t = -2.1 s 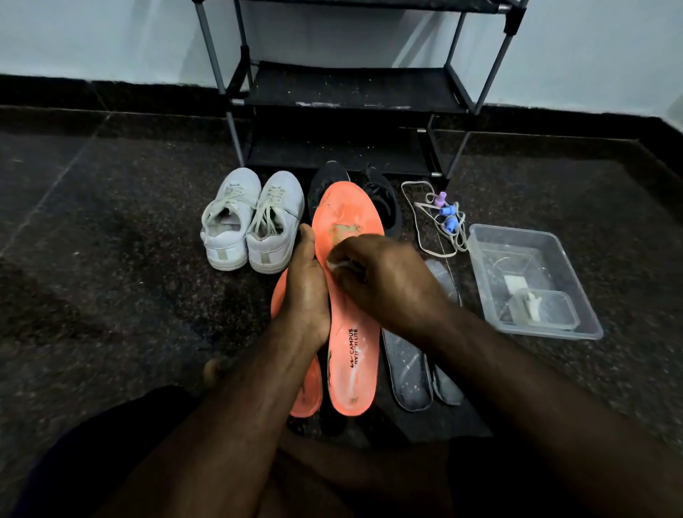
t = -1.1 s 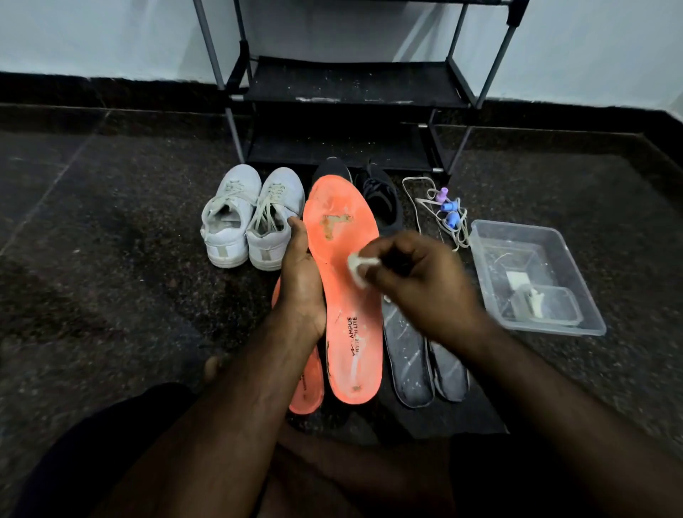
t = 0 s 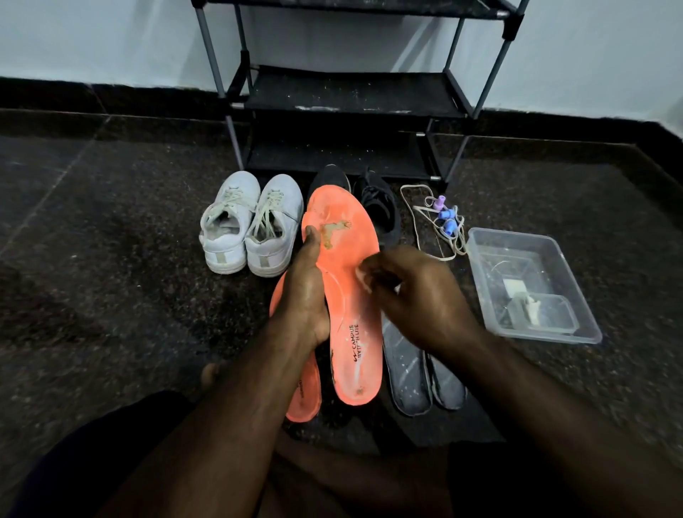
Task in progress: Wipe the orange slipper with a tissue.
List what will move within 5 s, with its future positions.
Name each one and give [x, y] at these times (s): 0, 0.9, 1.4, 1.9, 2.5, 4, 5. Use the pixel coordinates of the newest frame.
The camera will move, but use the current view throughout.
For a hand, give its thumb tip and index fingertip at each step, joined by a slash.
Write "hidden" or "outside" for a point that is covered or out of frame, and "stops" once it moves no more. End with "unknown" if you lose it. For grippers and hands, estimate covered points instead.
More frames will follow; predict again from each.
orange insole with a large brown stain: [348, 294] [343, 292] [344, 296] [349, 302] [348, 293] [346, 249] [339, 250]
crumpled white tissue: [363, 278] [355, 282] [339, 297] [340, 287] [338, 281] [365, 247] [335, 289]
right hand: [374, 279]/[361, 269] [367, 290]/[354, 276] [353, 300]/[339, 288] [345, 284]/[341, 274] [341, 276]/[346, 258] [365, 243]/[381, 235] [347, 283]/[335, 279]

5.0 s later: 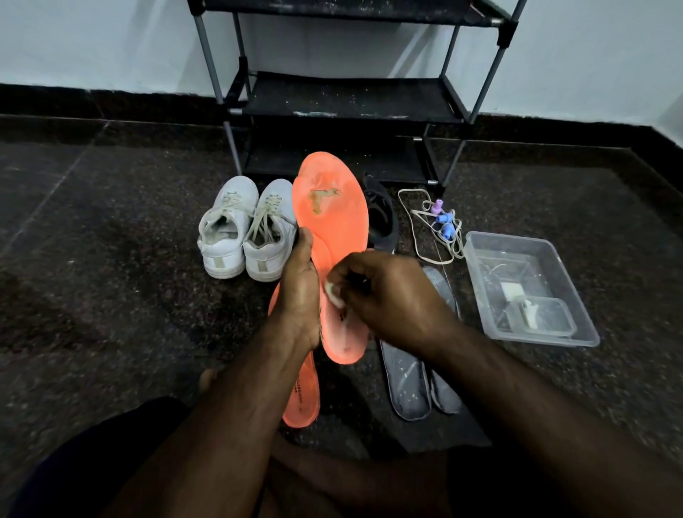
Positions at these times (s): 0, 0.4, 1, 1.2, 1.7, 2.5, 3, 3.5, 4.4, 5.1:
orange insole with a large brown stain: [337, 254] [338, 257] [338, 252] [334, 253] [335, 254] [336, 254] [339, 245] [341, 241] [335, 242] [327, 243]
crumpled white tissue: [333, 294] [334, 294] [341, 274] [332, 306] [332, 308] [365, 294] [361, 281] [352, 291] [334, 311] [330, 326]
left hand: [306, 229]/[358, 241] [305, 230]/[357, 243] [307, 232]/[352, 231] [306, 227]/[354, 239] [305, 227]/[348, 238] [299, 229]/[359, 235] [317, 233]/[368, 243] [314, 231]/[371, 250] [308, 226]/[367, 245] [301, 232]/[358, 248]
right hand: [345, 287]/[333, 284] [343, 287]/[333, 285] [344, 269]/[343, 259] [335, 300]/[332, 290] [333, 301]/[338, 292] [369, 290]/[377, 283] [367, 276]/[375, 271] [355, 302]/[335, 279] [346, 307]/[331, 295] [338, 326]/[327, 316]

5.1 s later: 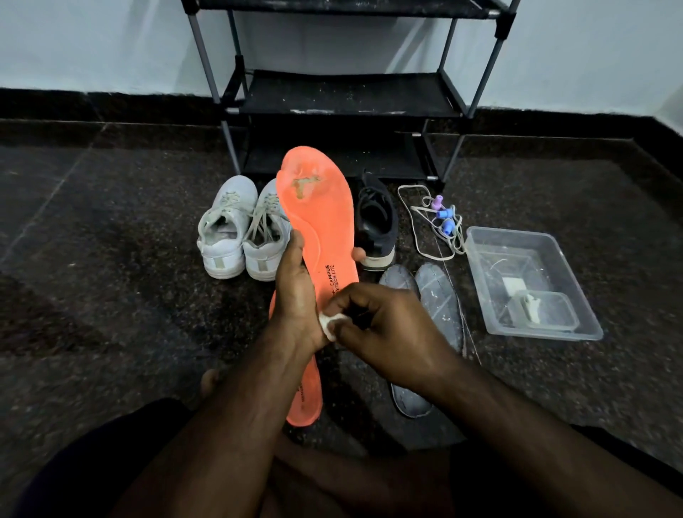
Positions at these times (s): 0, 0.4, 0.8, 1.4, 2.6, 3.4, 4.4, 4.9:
crumpled white tissue: [330, 325] [338, 315] [352, 302] [361, 290] [355, 272] [364, 283] [346, 312] [352, 310]
left hand: [299, 231]/[357, 245] [297, 231]/[355, 244] [296, 225]/[352, 232] [296, 228]/[359, 241] [311, 228]/[365, 238] [315, 231]/[366, 241] [302, 231]/[349, 233] [298, 226]/[345, 230]
right hand: [338, 324]/[327, 315] [346, 313]/[331, 299] [362, 304]/[354, 299] [373, 294]/[355, 269] [364, 279]/[359, 263] [365, 282]/[363, 273] [348, 314]/[344, 302] [356, 311]/[350, 301]

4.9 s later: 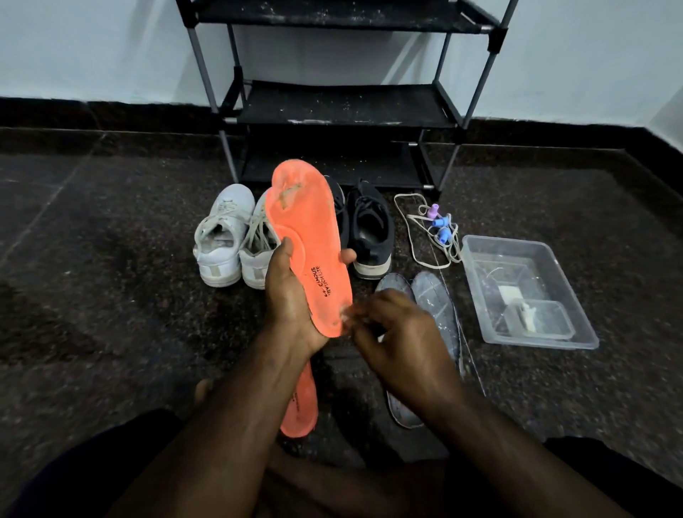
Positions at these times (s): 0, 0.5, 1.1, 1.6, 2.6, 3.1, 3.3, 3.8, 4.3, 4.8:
orange insole with a large brown stain: [315, 247] [321, 250] [327, 254] [340, 262] [352, 257] [352, 260] [361, 266] [357, 260] [362, 269] [360, 304]
crumpled white tissue: [347, 319] [346, 303] [349, 309] [374, 274] [374, 242] [363, 262] [382, 237] [379, 235] [389, 234] [389, 256]
left hand: [293, 236]/[340, 239] [296, 240]/[347, 245] [305, 244]/[352, 249] [346, 262]/[362, 267] [356, 284]/[367, 282] [358, 289]/[367, 290] [359, 294]/[370, 297] [359, 288]/[372, 294] [358, 295]/[370, 301] [368, 292]/[380, 281]
right hand: [351, 320]/[344, 310] [351, 310]/[345, 300] [356, 311]/[349, 298] [377, 276]/[374, 265] [380, 248]/[378, 242] [370, 272]/[368, 268] [389, 239]/[386, 237] [384, 241]/[381, 236] [393, 236]/[391, 231] [388, 258]/[391, 248]

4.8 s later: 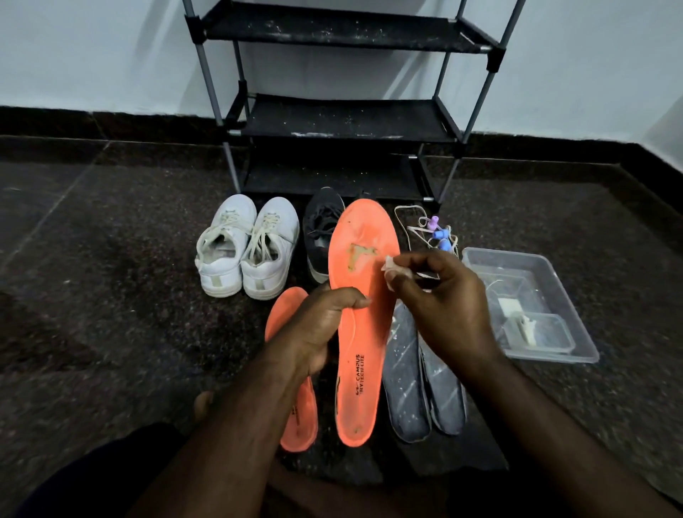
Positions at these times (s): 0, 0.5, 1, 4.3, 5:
orange insole with a large brown stain: [363, 317] [364, 338] [363, 338] [342, 322] [339, 365]
crumpled white tissue: [393, 269] [357, 233] [344, 267] [389, 309] hidden
left hand: [371, 305]/[383, 294] [372, 320]/[396, 298] [371, 325]/[390, 296] [315, 257]/[327, 275] [321, 340]/[302, 329]
right hand: [391, 271]/[395, 261] [368, 237]/[357, 226] [355, 269]/[342, 261] [394, 313]/[392, 306] [353, 386]/[345, 370]

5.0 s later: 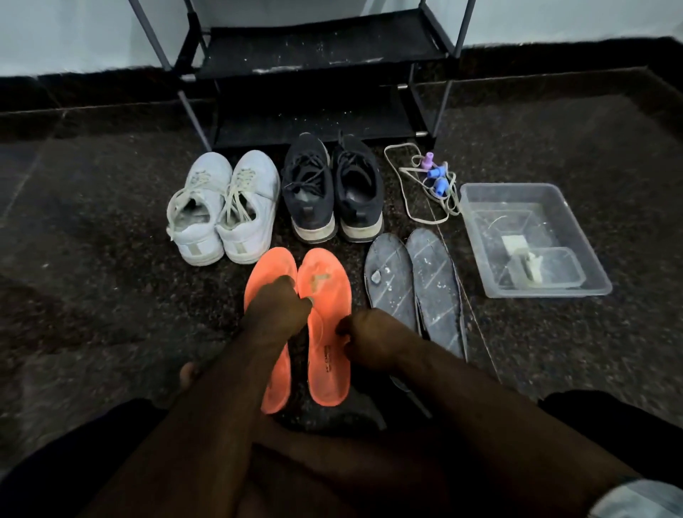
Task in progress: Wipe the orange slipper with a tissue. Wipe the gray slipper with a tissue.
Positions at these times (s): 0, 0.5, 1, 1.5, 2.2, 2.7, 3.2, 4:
crumpled white tissue: hidden hidden hidden [374, 308] [418, 283] [392, 257] [371, 272] [371, 225]
gray insole with a white patch: [392, 304] [392, 304] [392, 304] [392, 304] [409, 311] [390, 305] [347, 327] [368, 324]

